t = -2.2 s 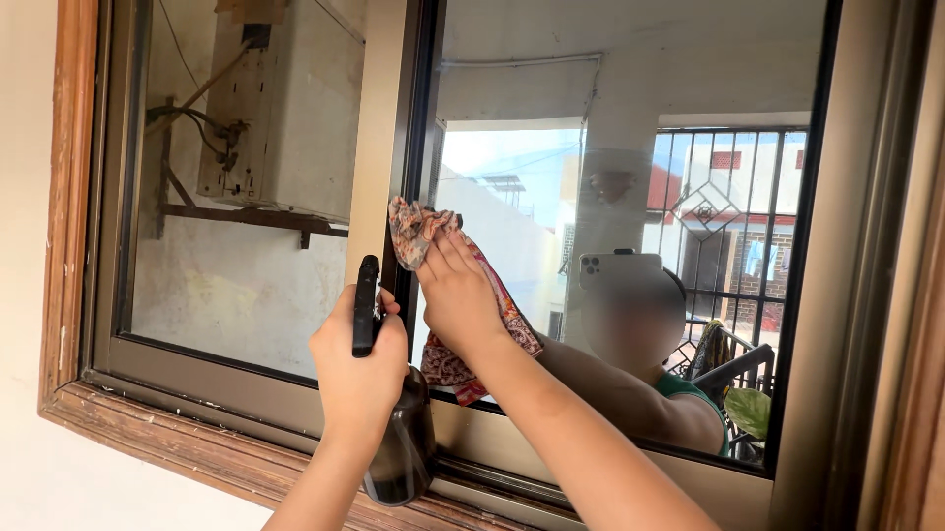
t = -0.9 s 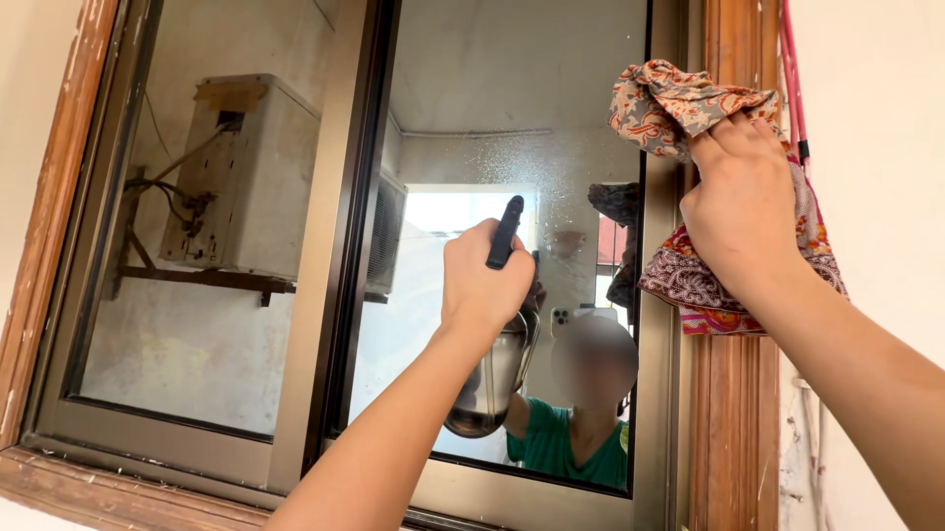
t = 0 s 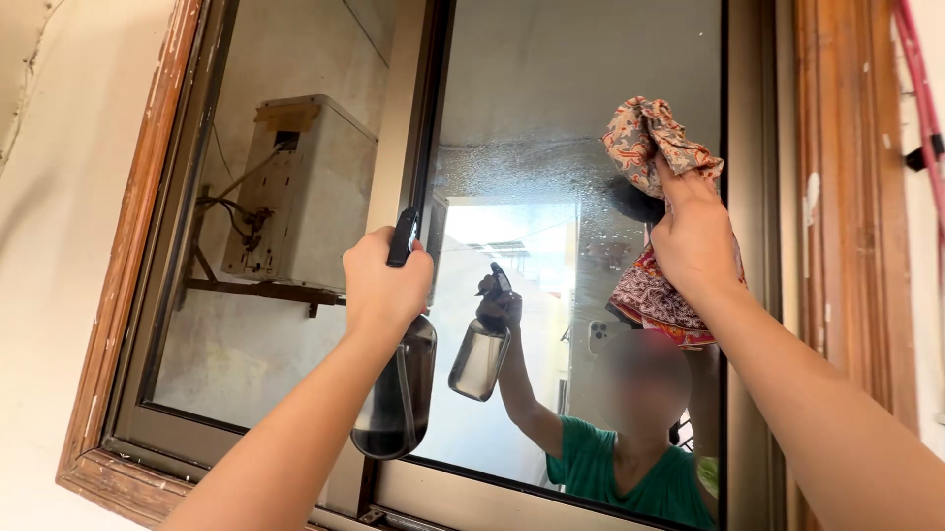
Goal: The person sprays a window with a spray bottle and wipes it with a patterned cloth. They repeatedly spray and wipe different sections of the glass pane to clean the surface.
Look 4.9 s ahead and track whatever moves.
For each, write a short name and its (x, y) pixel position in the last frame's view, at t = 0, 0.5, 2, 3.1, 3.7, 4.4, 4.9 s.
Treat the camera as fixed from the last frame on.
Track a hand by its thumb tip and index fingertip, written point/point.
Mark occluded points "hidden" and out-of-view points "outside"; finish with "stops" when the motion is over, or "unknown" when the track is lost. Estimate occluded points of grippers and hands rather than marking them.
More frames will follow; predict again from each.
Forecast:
dark translucent spray bottle: (400, 361) (371, 302) (385, 281) (380, 278) (360, 280) (373, 271) (385, 264)
patterned cloth: (672, 221) (683, 210) (559, 193) (498, 224) (504, 234) (613, 155) (660, 156)
left hand: (416, 247)/(417, 264) (391, 205)/(394, 203) (431, 177)/(430, 183) (426, 168)/(420, 180) (402, 174)/(404, 184) (404, 167)/(410, 176) (416, 164)/(421, 166)
right hand: (675, 213)/(661, 161) (672, 187)/(672, 148) (542, 177)/(547, 145) (454, 209)/(458, 206) (469, 217)/(470, 212) (606, 130)/(605, 103) (660, 134)/(674, 102)

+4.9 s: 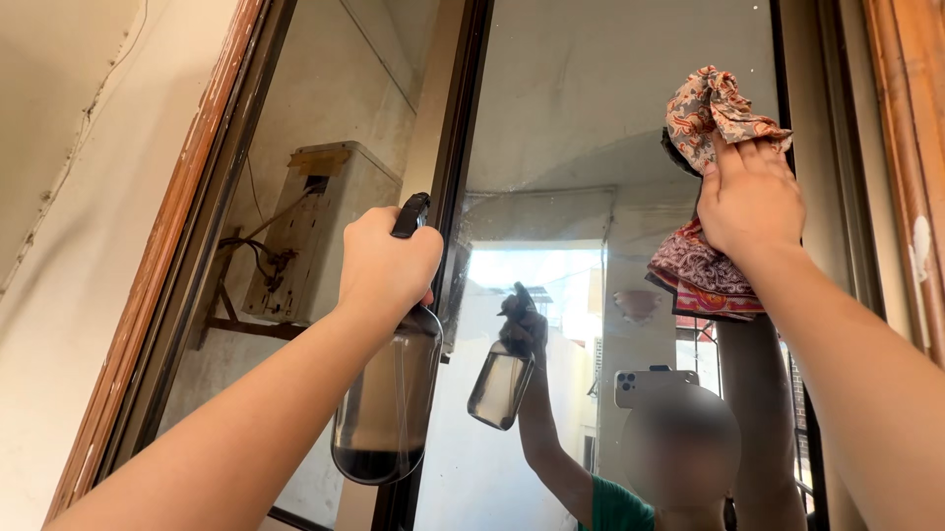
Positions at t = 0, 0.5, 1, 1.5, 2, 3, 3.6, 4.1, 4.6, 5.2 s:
dark translucent spray bottle: (391, 369) (413, 376) (434, 407) (420, 406) (401, 426) (367, 493) (504, 427) (616, 371) (630, 323) (579, 300)
patterned cloth: (719, 195) (686, 203) (568, 236) (537, 270) (510, 313) (644, 501) (855, 218) outside outside (896, 55)
left hand: (419, 243)/(427, 244) (440, 245)/(444, 245) (469, 265)/(468, 277) (450, 264)/(456, 275) (428, 276)/(429, 270) (390, 304)/(400, 285) (506, 256)/(512, 248) (639, 205)/(638, 226) (663, 164)/(657, 183) (595, 144)/(603, 154)
right hand: (713, 170)/(722, 133) (667, 180)/(691, 140) (540, 211)/(547, 182) (496, 249)/(503, 224) (472, 300)/(477, 262) (632, 464)/(586, 485) (809, 189)/(780, 171) (918, 135)/(889, 114) (929, 106)/(887, 88) (905, 27)/outside

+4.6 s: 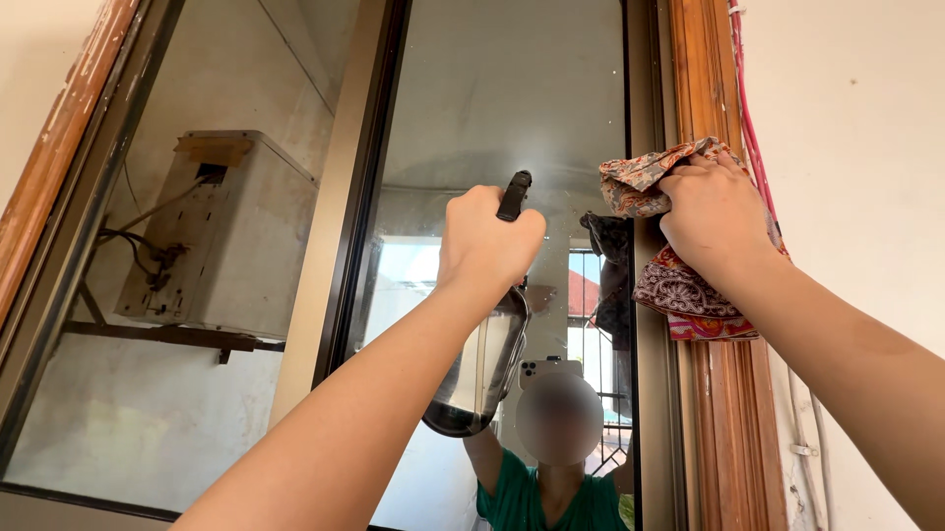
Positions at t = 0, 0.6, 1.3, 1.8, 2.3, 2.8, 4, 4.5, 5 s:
dark translucent spray bottle: (483, 339) (450, 317) (356, 343) (356, 362) (338, 367) (316, 368) (327, 331) (342, 313) (345, 332)
patterned cloth: (691, 236) (669, 177) (623, 216) (525, 209) (456, 250) (464, 226) (633, 193) (605, 178) (522, 194)
left hand: (520, 227)/(514, 240) (477, 200)/(482, 209) (395, 230)/(396, 220) (391, 252)/(389, 245) (377, 255)/(380, 267) (357, 259)/(356, 279) (365, 226)/(366, 240) (379, 205)/(382, 220) (391, 225)/(384, 228)
right hand: (683, 211)/(667, 192) (675, 161)/(673, 114) (607, 189)/(638, 158) (500, 180)/(528, 151) (416, 226)/(419, 204) (452, 208)/(439, 179) (629, 173)/(647, 143) (590, 154)/(604, 129) (508, 169)/(516, 141)

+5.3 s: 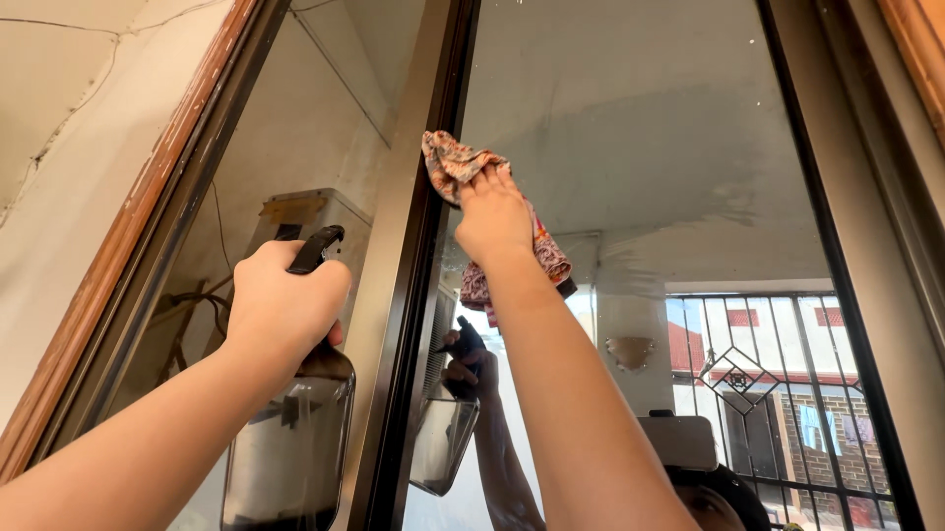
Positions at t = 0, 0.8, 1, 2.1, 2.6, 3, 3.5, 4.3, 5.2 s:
dark translucent spray bottle: (292, 416) (257, 505) outside outside outside outside outside outside outside
patterned cloth: (495, 224) (447, 301) (443, 329) (690, 252) (697, 279) (673, 299) (645, 296) (479, 286) (435, 365)
left hand: (330, 280)/(336, 282) (289, 327)/(305, 331) (305, 359)/(319, 371) (337, 432)/(351, 425) (300, 475)/(324, 472) (341, 506)/(355, 509) (324, 476)/(344, 469) (270, 419)/(293, 405) (246, 416)/(275, 408)
right hand: (470, 214)/(465, 178) (414, 277)/(403, 241) (416, 310)/(398, 276) (696, 242)/(670, 184) (702, 270)/(687, 209) (674, 295)/(666, 229) (644, 297)/(636, 243) (446, 276)/(462, 237) (387, 361)/(398, 319)

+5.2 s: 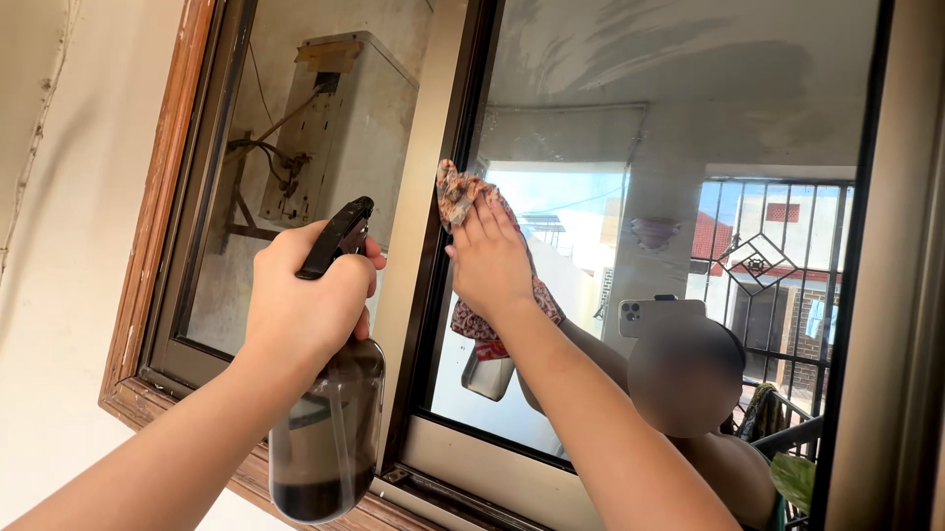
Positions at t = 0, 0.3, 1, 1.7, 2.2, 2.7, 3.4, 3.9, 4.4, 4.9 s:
dark translucent spray bottle: (326, 391) (314, 398) (316, 421) (390, 457) (407, 463) (422, 455) (413, 447) (390, 459) stops
patterned cloth: (490, 258) (490, 280) (601, 248) (800, 241) (787, 272) (699, 269) (522, 279) (469, 340) (502, 419) (549, 390)
left hand: (357, 267)/(375, 265) (338, 273)/(363, 269) (354, 290)/(374, 287) (416, 340)/(424, 329) (419, 364)/(429, 350) (428, 360)/(442, 348) (421, 353)/(431, 341) (395, 356)/(405, 347) (392, 358)/(404, 351) (388, 364)/(400, 357)
right hand: (449, 249)/(460, 213) (461, 264)/(465, 236) (600, 236)/(596, 215) (788, 248)/(804, 203) (743, 268)/(783, 228) (666, 258)/(692, 226) (490, 272)/(513, 243) (424, 340)/(446, 301) (474, 429)/(478, 418) (540, 387)/(532, 365)

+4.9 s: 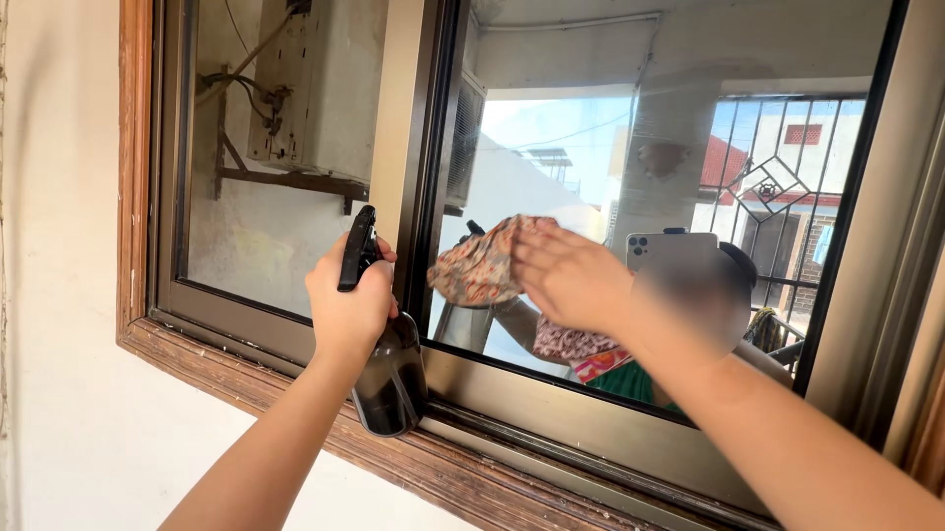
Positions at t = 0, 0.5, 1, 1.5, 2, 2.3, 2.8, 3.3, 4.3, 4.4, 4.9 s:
dark translucent spray bottle: (387, 351) (387, 352) (386, 349) (381, 352) (374, 357) (375, 360) (380, 359) (378, 354) (407, 355) (404, 354) (403, 347)
patterned cloth: (534, 288) (643, 186) (615, 192) (522, 222) (452, 240) (444, 245) (453, 269) (571, 199) (797, 139) stops
left hand: (377, 266)/(388, 260) (379, 263)/(391, 257) (382, 259)/(395, 257) (382, 261)/(392, 258) (376, 259)/(388, 253) (374, 263)/(386, 261) (374, 269)/(386, 261) (370, 267)/(383, 258) (406, 269)/(417, 269) (407, 268)/(418, 272) (409, 268)/(424, 260)
right hand: (526, 285)/(519, 267) (634, 171)/(641, 161) (574, 193)/(610, 170) (484, 215)/(518, 197) (414, 245)/(439, 226) (405, 256)/(428, 234) (448, 266)/(449, 244) (572, 196)/(578, 177) (782, 169)/(805, 120) stops

